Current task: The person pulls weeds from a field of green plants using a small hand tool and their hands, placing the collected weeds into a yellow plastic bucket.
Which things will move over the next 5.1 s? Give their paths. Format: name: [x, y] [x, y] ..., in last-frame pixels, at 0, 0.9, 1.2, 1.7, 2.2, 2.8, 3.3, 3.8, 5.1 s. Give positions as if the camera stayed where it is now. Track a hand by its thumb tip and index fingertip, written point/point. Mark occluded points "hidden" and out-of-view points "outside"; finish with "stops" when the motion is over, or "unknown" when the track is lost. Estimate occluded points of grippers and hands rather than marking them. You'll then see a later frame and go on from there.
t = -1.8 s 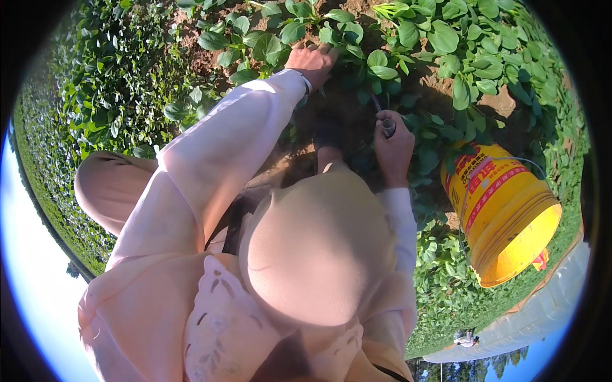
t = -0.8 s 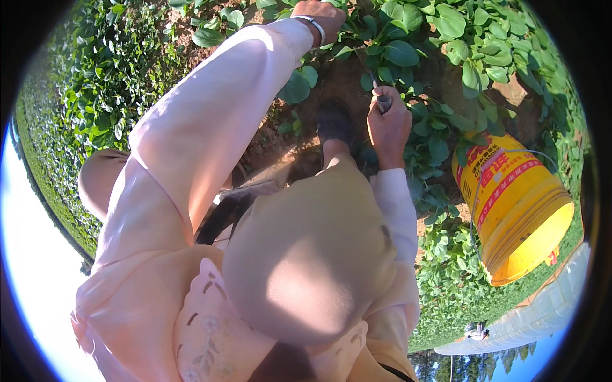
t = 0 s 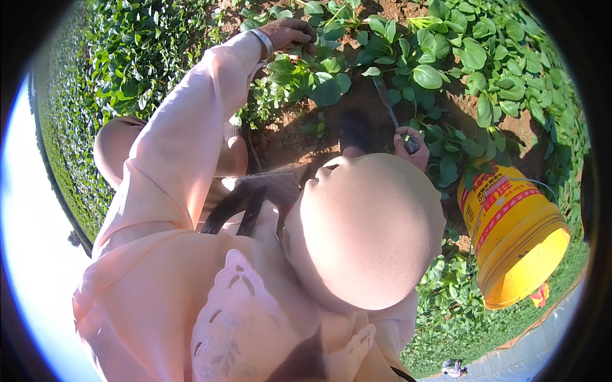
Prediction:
small metal weeding tool: [392, 115] [409, 103] [364, 76] [329, 90] [304, 92] [316, 89] [322, 107] [326, 106] [304, 105]
left hand: [311, 38]/[316, 38] outside [290, 119]/[299, 106] [277, 118]/[278, 112] [277, 88]/[275, 79] [281, 96]/[275, 89] [288, 105]/[288, 95] [290, 126]/[299, 112] [267, 105]/[270, 115]
right hand: [397, 136]/[397, 133] [412, 144]/[414, 140] [381, 105]/[382, 100] [349, 105]/[345, 99] [324, 106]/[317, 99] [340, 109]/[331, 98] [340, 121]/[333, 113] [344, 119]/[340, 111] [325, 119]/[316, 112]

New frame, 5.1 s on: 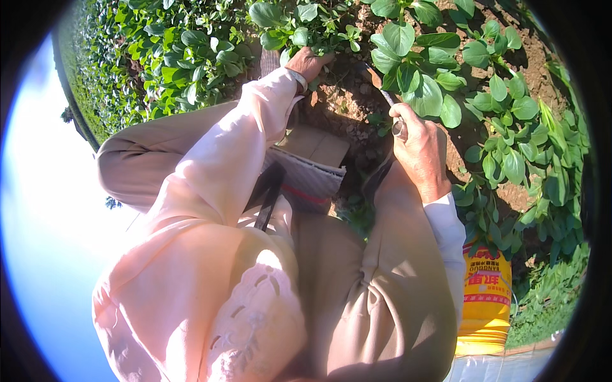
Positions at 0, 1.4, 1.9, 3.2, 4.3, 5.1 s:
small metal weeding tool: [386, 96] [375, 80] [374, 87] [360, 87] [375, 69] [370, 26]
bunch of small-leaved weeds: [330, 48] [320, 48] [324, 59] [311, 68] [327, 83] [337, 28]
left hand: [335, 56]/[332, 66] [310, 52]/[307, 44] [319, 74]/[318, 65] [305, 76]/[298, 66] [318, 87]/[321, 73] [331, 29]/[339, 9]
right hand: [401, 127]/[397, 115] [387, 108]/[382, 92] [388, 117]/[386, 105] [378, 116]/[374, 104] [389, 103]/[389, 93] [380, 51]/[383, 42]

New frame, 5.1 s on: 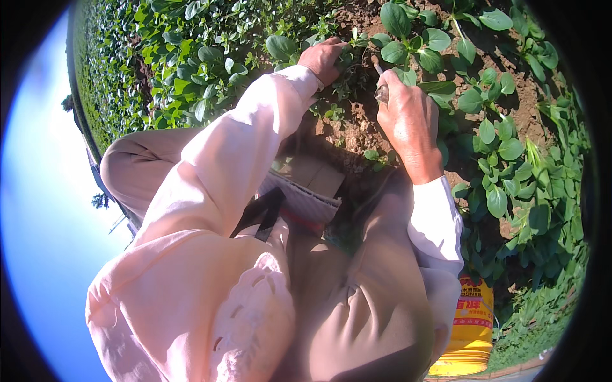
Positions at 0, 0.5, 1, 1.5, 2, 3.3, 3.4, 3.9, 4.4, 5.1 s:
small metal weeding tool: [379, 70] [366, 75] [362, 59] [352, 49] [344, 30] [342, 53] [338, 58] [355, 61] [345, 68] [365, 70]
bunch of small-leaved weeds: [346, 65] [324, 61] [330, 60] [327, 31] [317, 23] [310, 50] [317, 48] [306, 54] [316, 78] [312, 94]
left hand: [341, 65]/[350, 47] [316, 50]/[313, 41] [312, 63]/[328, 46] [308, 31]/[346, 6] [304, 18]/[316, 11] [293, 55]/[297, 27] [296, 48]/[293, 20] [286, 52]/[287, 38] [289, 85]/[304, 59] [289, 106]/[306, 90]
right hand: [385, 95]/[388, 86] [377, 106]/[377, 93] [368, 84]/[368, 71] [345, 58]/[346, 49] [349, 44]/[349, 36] [359, 81]/[350, 65] [344, 67]/[336, 54] [370, 85]/[369, 76] [358, 88]/[355, 78] [378, 96]/[377, 86]

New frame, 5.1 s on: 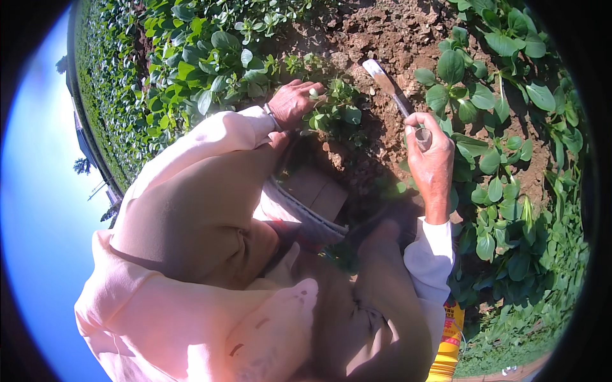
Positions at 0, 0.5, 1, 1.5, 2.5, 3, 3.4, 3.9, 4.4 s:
small metal weeding tool: [402, 103] [366, 100] [360, 96] [359, 87] [385, 95] [399, 162] [373, 163] [377, 164] [432, 219]
bunch of small-leaved weeds: [332, 105] [336, 99] [336, 102] [324, 99] [286, 68] [332, 157] [333, 157] [336, 145] [553, 150]
left hand: [304, 113]/[327, 99] [308, 99]/[325, 73] [313, 99]/[327, 75] [299, 115]/[309, 95] [280, 83]/[289, 68] [310, 144]/[336, 145] [321, 136]/[337, 140] [322, 139]/[343, 129] [496, 259]/[519, 235]
right hand: [408, 134]/[410, 125] [382, 130]/[375, 117] [375, 121]/[372, 112] [373, 120]/[371, 106] [399, 118]/[400, 112] [411, 192]/[411, 183] [385, 189]/[383, 182] [380, 171]/[378, 163] [418, 240]/[423, 238]

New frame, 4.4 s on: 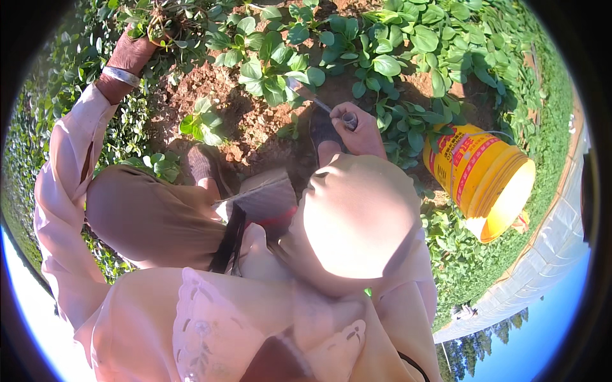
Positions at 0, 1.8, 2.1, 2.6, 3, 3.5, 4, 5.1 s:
small metal weeding tool: [322, 105] [486, 188] [288, 93] [249, 119] [248, 143] [270, 124] [265, 139] [342, 108]
left hand: [254, 40]/[286, 20] [178, 152]/[184, 142] [169, 170]/[176, 155] [207, 148]/[207, 145] [206, 145]/[210, 136] [223, 137]/[228, 125] [242, 132]/[245, 114] [290, 118]/[292, 111]
right hand: [337, 125]/[338, 121] [513, 117]/[496, 108] [316, 99]/[311, 96] [262, 120]/[260, 116] [262, 147]/[255, 141] [284, 125]/[281, 123] [269, 144]/[265, 137] [347, 108]/[349, 105]

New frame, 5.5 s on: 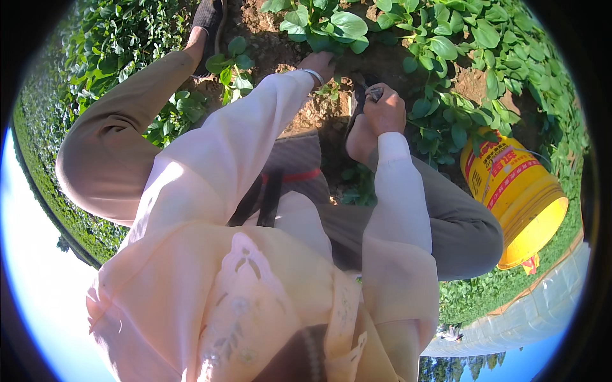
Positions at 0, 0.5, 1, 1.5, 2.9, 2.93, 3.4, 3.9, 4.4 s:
small metal weeding tool: [367, 89] [351, 79] [314, 71] [261, 99] [323, 65] [326, 65] [347, 77] [356, 67] [365, 57]
left hand: [338, 67]/[337, 61] [215, 90]/[224, 86] [213, 87]/[216, 85] [230, 99]/[240, 93] [291, 106]/[296, 97] [293, 106]/[298, 97] [284, 79]/[286, 69] unknown
right hand: [372, 99]/[374, 92] [361, 85]/[358, 77] [327, 78]/[325, 72] [272, 104]/[268, 99] [337, 70]/[337, 69] [340, 70]/[340, 70] [354, 82]/[355, 78] [351, 83]/[352, 82] [364, 62]/[365, 59]

